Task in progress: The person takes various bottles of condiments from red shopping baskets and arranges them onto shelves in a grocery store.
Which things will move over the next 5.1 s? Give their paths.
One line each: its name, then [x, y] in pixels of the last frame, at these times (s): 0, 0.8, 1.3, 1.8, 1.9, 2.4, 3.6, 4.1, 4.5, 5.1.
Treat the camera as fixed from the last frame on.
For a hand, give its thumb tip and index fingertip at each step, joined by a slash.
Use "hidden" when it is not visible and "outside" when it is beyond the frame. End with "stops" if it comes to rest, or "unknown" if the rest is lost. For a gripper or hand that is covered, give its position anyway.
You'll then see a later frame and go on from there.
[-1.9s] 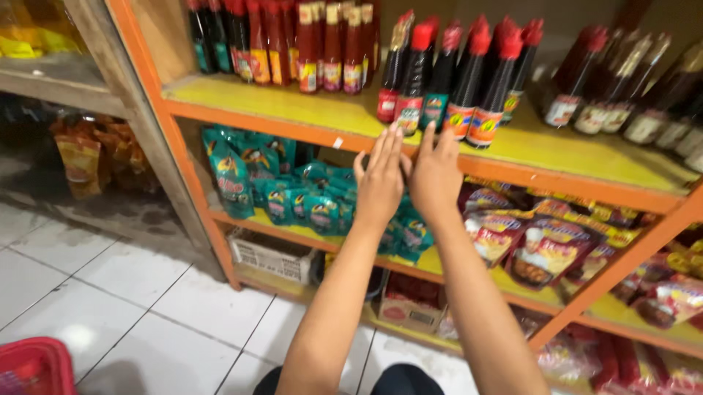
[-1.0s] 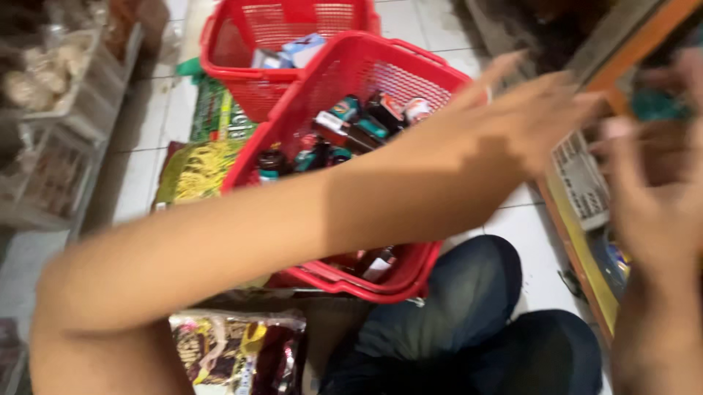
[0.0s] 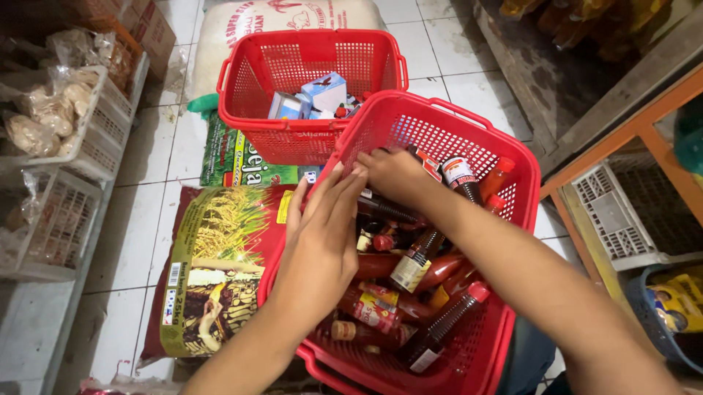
dark soy sauce bottle with teal label and red cap: hidden [359, 189] [355, 198] [359, 202] [367, 213] outside hidden outside outside outside
dark soy sauce bottle with teal label and red cap: hidden [417, 200] [456, 200] [494, 199] [544, 249] outside hidden hidden hidden hidden
left hand: [345, 225]/[360, 178] [385, 236]/[353, 190] [382, 236]/[356, 208] [378, 245]/[353, 211] [383, 252]/[360, 211] outside unknown
right hand: [371, 175]/[361, 165] [400, 172]/[387, 168] [400, 197]/[386, 178] [470, 218]/[487, 173] [581, 231]/[594, 205] unknown

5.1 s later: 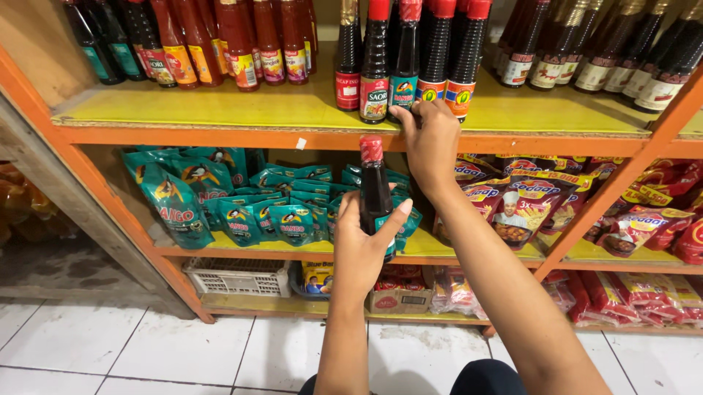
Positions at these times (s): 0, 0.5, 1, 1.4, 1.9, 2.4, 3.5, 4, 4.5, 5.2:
dark soy sauce bottle with teal label and red cap: [375, 194] [374, 195] [375, 195] [371, 199] [375, 197] [373, 199] [385, 189] [412, 105] [419, 91] [400, 71]
left hand: [409, 205]/[394, 193] [406, 207]/[392, 194] [407, 206]/[391, 196] [405, 208]/[389, 197] [407, 209]/[391, 198] [405, 208]/[390, 199] [423, 216]/[381, 170] [397, 148]/[383, 115] [412, 129]/[406, 96] [371, 148]/[363, 105]
right hand: [394, 107]/[414, 113] [402, 115]/[402, 103] [401, 105]/[402, 106] [403, 103]/[400, 103] [409, 110]/[403, 96] [403, 116]/[398, 103] [394, 170]/[387, 176] [399, 83]/[429, 85] [415, 69]/[431, 70] [398, 101]/[417, 46]

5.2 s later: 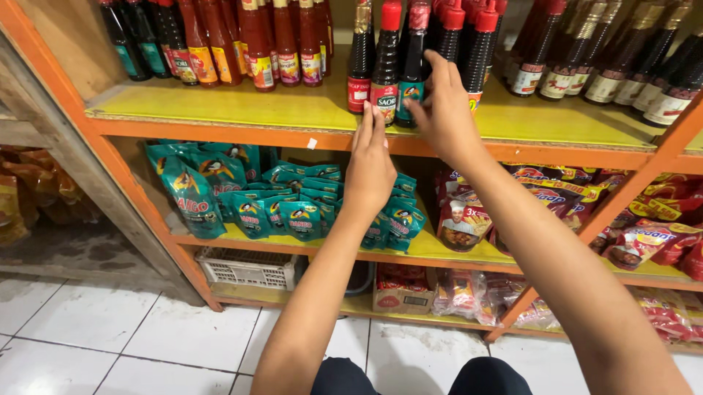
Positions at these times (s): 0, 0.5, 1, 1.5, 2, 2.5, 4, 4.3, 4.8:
left hand: [383, 147]/[377, 106] [368, 163]/[365, 113] outside outside outside outside outside outside outside
right hand: [410, 103]/[429, 51] [396, 131]/[410, 109] [128, 381]/[114, 349] outside outside outside outside outside outside

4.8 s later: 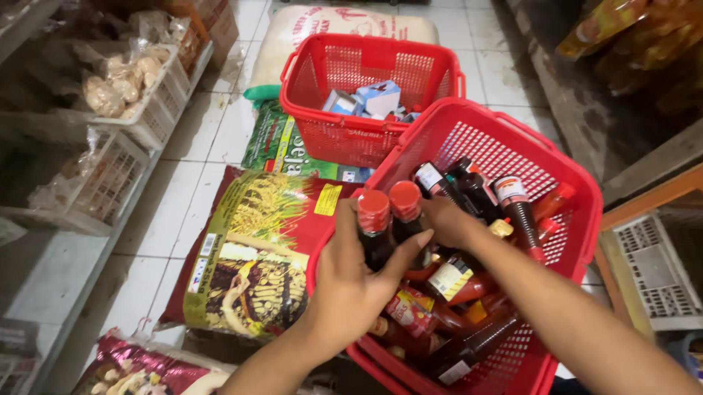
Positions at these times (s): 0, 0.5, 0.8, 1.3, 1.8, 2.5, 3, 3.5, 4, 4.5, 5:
dark soy sauce bottle with teal label and red cap: [376, 236] [372, 246] [372, 249] [352, 246] hidden hidden hidden hidden hidden hidden hidden
dark soy sauce bottle with teal label and red cap: [410, 225] [416, 250] [415, 243] [391, 237] hidden hidden hidden hidden hidden hidden hidden
left hand: [422, 245]/[376, 215] [427, 242]/[379, 205] [429, 240]/[381, 202] [404, 239]/[370, 199] unknown
right hand: [424, 224]/[417, 214] [418, 237]/[415, 223] [419, 233]/[408, 214] [551, 215]/[524, 204] unknown

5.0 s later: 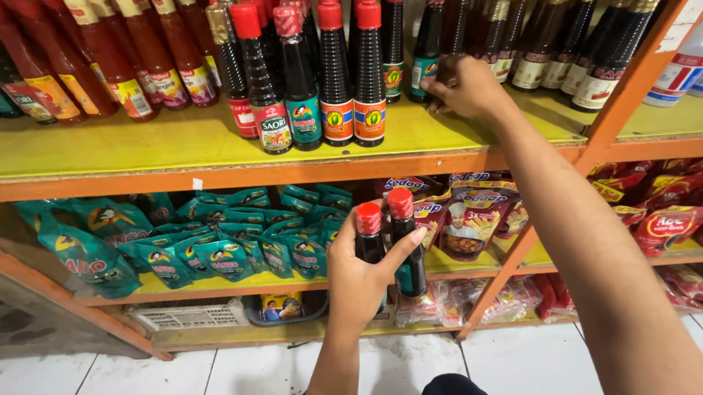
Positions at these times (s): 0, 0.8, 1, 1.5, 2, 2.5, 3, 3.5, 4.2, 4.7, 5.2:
dark soy sauce bottle with teal label and red cap: [371, 248] [354, 262] [343, 269] [329, 284] [326, 281] [340, 281] [343, 281] [350, 284] [464, 62] [446, 69] [415, 103]
dark soy sauce bottle with teal label and red cap: [406, 245] [390, 247] [385, 245] [490, 54] [445, 51] [441, 50] [430, 49] [432, 45] [432, 45] [432, 45] hidden
left hand: [419, 234]/[394, 209] [395, 229]/[369, 203] [391, 231]/[366, 203] [364, 233]/[342, 199] [370, 233]/[351, 199] [381, 231]/[366, 204] [385, 233]/[371, 206] [374, 219]/[373, 197] [436, 91]/[425, 55] [426, 119]/[418, 87] [399, 190]/[404, 136]
right hand: [424, 84]/[429, 80] [453, 110]/[456, 103] [401, 280]/[401, 228] [461, 71]/[485, 52] [436, 88]/[458, 66] [429, 90]/[448, 74] [422, 93]/[443, 68] [426, 117]/[448, 92] [438, 106]/[454, 83] [428, 114]/[448, 97] [413, 122]/[434, 85]

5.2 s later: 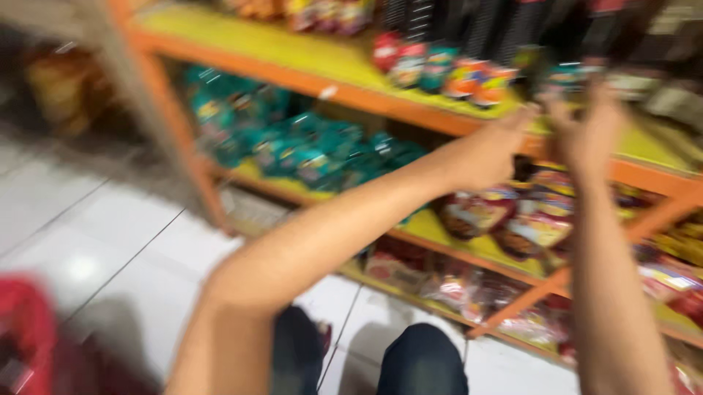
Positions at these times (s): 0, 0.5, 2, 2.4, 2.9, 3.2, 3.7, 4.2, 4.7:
dark soy sauce bottle with teal label and red cap: hidden hidden outside outside [157, 243] [269, 230] [521, 231] [647, 75] [597, 64]
dark soy sauce bottle with teal label and red cap: hidden hidden hidden outside outside [185, 220] [508, 110] [528, 125] [497, 132]
left hand: [509, 153]/[538, 105] [53, 309]/[53, 268] outside outside outside [93, 187]/[130, 224] [453, 120]/[468, 136] [518, 160]/[520, 135] [486, 155]/[496, 146]
right hand: [549, 99]/[588, 70] [210, 235]/[202, 224] outside outside [192, 242]/[171, 252] [285, 246]/[266, 237] [503, 246]/[497, 235] [602, 89]/[639, 82] [565, 89]/[585, 84]

